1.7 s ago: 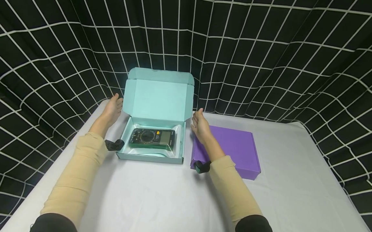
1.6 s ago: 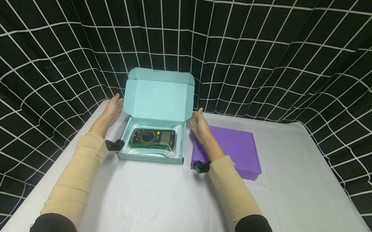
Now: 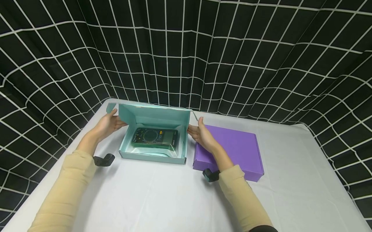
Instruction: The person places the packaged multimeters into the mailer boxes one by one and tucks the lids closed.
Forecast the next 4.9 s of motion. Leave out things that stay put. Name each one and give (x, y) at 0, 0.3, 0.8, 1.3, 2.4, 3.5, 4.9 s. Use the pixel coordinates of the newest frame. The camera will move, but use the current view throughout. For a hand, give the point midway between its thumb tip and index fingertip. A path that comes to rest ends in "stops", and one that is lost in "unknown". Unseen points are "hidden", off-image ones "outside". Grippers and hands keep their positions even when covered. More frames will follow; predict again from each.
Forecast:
teal mailer box: (155, 126) (154, 128) (155, 127) (154, 129) (153, 139) (153, 141) (154, 143)
left hand: (125, 112) (125, 114) (110, 107) (115, 105) (120, 132) (120, 148) (122, 156)
right hand: (197, 121) (197, 122) (208, 112) (199, 115) (194, 138) (189, 156) (188, 161)

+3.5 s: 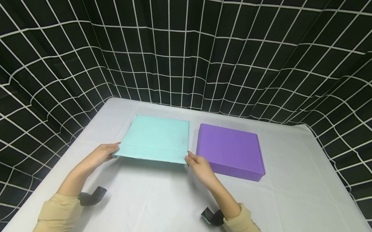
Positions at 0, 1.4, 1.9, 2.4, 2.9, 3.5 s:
left hand: (123, 146) (125, 155) (127, 150) stops

